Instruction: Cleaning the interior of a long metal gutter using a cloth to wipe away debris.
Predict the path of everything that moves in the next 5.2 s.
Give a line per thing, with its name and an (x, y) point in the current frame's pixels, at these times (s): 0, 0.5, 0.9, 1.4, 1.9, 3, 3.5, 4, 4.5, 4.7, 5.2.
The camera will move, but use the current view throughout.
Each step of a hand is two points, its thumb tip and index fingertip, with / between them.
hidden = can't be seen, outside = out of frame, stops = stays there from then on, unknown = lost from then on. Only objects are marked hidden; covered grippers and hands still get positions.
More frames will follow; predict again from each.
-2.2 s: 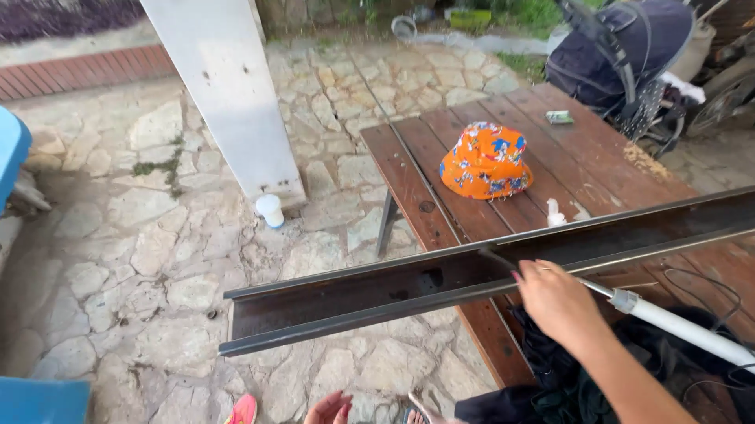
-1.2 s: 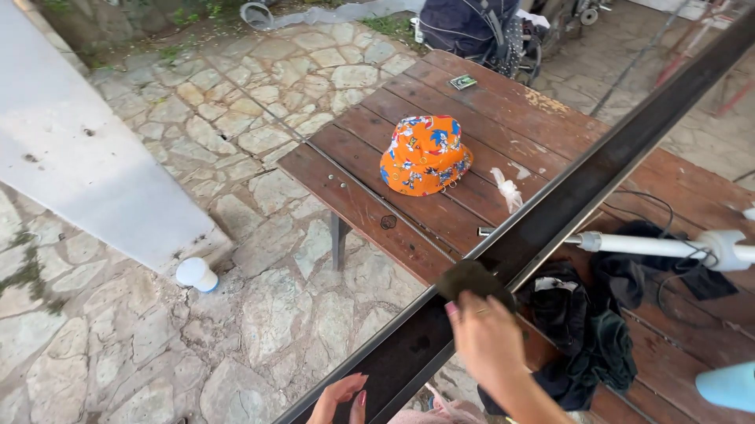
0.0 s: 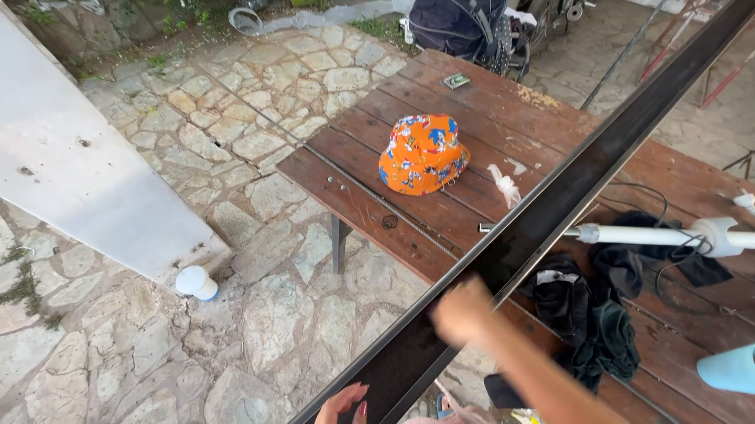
dark cloth-like scouring sheet: (481, 280) (510, 257) (457, 296) (459, 295) (431, 325) (374, 391) (374, 388) (360, 408) outside outside outside
left hand: (362, 400)/(358, 378) (374, 387)/(370, 366) (392, 381)/(392, 366) (376, 406)/(375, 392) outside outside outside outside outside outside outside
right hand: (440, 316)/(455, 328) (492, 280)/(495, 263) (450, 318)/(468, 306) (459, 316)/(471, 306) (431, 335)/(447, 331) (381, 395)/(405, 384) (380, 387)/(378, 385) (376, 407)/(379, 405) outside outside/(350, 417) outside

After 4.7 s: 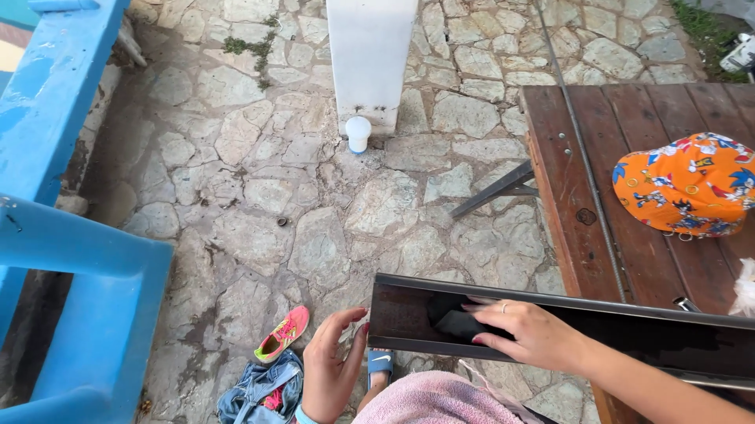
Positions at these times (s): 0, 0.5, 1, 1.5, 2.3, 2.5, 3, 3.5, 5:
dark cloth-like scouring sheet: (457, 318) (456, 322) (427, 313) (446, 315) (446, 311) (401, 306) (403, 303) (506, 313) (717, 403)
left hand: (363, 330)/(364, 315) (368, 335)/(365, 320) (375, 342)/(377, 327) (378, 341)/(369, 322) (378, 334)/(347, 322) (378, 338)/(338, 323) (379, 334)/(339, 322) (376, 337)/(343, 321) (493, 411)/(500, 411)
right hand: (477, 341)/(466, 320) (468, 338)/(444, 331) (462, 317)/(417, 314) (468, 331)/(431, 318) (467, 331)/(432, 316) (432, 325)/(400, 316) (422, 327)/(396, 309) (534, 338)/(509, 318) outside

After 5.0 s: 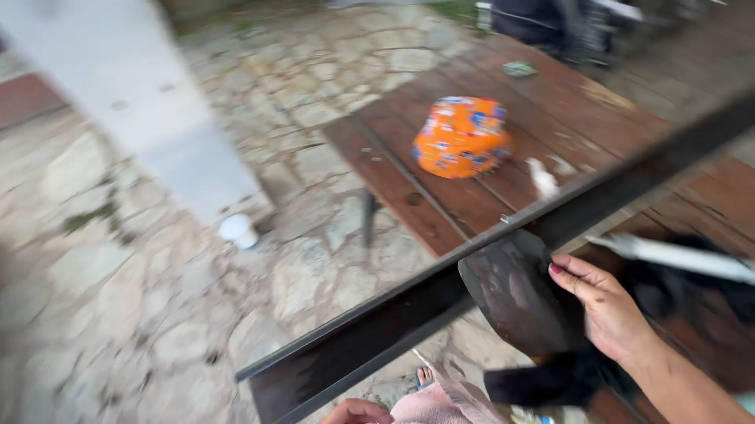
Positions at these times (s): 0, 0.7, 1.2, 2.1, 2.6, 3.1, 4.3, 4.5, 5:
dark cloth-like scouring sheet: (521, 294) outside outside outside outside outside outside (629, 354) (380, 324)
left hand: (382, 422)/(392, 416) (487, 411)/(487, 406) (522, 421)/(517, 405) outside/(557, 420) outside/(552, 422) outside outside outside outside
right hand: (556, 276)/(546, 262) outside outside outside outside outside outside (681, 347)/(664, 327) (408, 290)/(385, 297)

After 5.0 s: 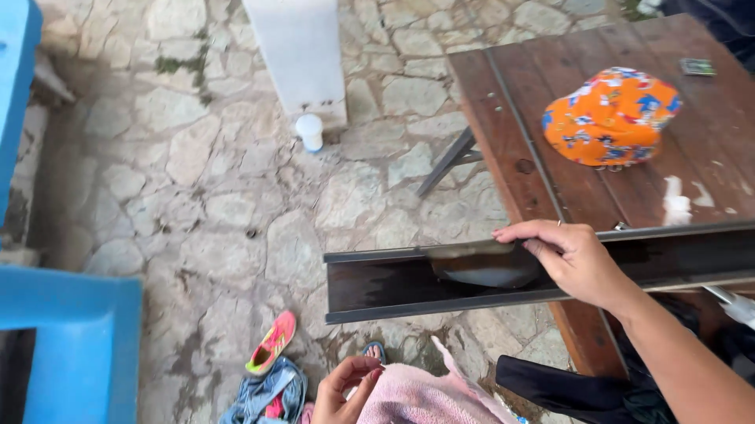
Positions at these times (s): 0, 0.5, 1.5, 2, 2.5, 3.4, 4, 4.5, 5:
dark cloth-like scouring sheet: (484, 265) (432, 289) (381, 288) (371, 287) (387, 293) (378, 292) (332, 295) (330, 291) (377, 289)
left hand: (381, 373)/(381, 368) (374, 359)/(373, 353) (321, 363)/(314, 347) (328, 318)/(311, 300) (326, 316)/(308, 302) (330, 314)/(302, 303) (331, 312)/(304, 302) stops
right hand: (528, 244)/(502, 241) (492, 293)/(456, 302) (431, 324)/(384, 304) (429, 327)/(383, 300) (434, 338)/(388, 302) (414, 335)/(375, 296) (385, 338)/(345, 297) (383, 333)/(343, 290) (415, 334)/(373, 292)

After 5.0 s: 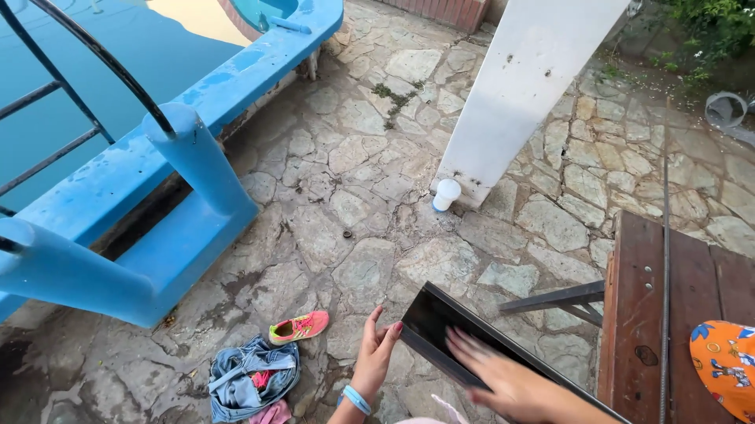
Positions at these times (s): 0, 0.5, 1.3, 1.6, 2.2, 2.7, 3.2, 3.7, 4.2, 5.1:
dark cloth-like scouring sheet: (454, 336) (460, 340) (464, 346) (426, 320) (458, 341) (430, 318) (468, 352) (448, 333) (432, 320) (443, 321)
right hand: (465, 394)/(445, 337) (470, 397)/(453, 341) (493, 353)/(450, 346) (450, 322)/(414, 333) (484, 330)/(436, 354) (466, 314)/(422, 331) (503, 336)/(452, 361) (473, 316)/(426, 339) (465, 311)/(417, 333) (471, 318)/(424, 332)

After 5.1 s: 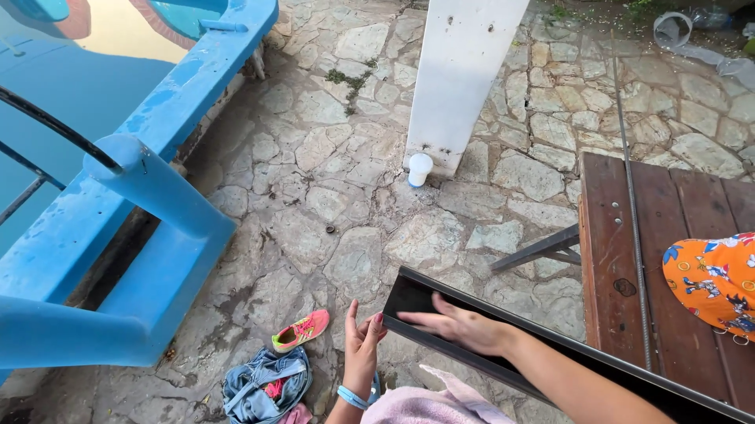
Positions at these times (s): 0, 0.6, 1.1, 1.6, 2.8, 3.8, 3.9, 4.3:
dark cloth-like scouring sheet: (418, 303) (424, 308) (427, 314) (456, 324) (464, 330) (413, 303) (395, 301) (443, 321)
left hand: (376, 319)/(355, 301) (376, 318)/(358, 299) (377, 318)/(357, 300) (378, 317)/(361, 299) (381, 315)/(371, 298) (380, 317)/(370, 299) (379, 317)/(370, 299) (377, 319)/(354, 301)
right hand: (441, 294)/(402, 316) (445, 301)/(408, 323) (447, 300)/(408, 326) (486, 307)/(439, 337) (492, 313)/(458, 348) (432, 334)/(407, 314) (414, 326)/(392, 305) (470, 348)/(435, 328)

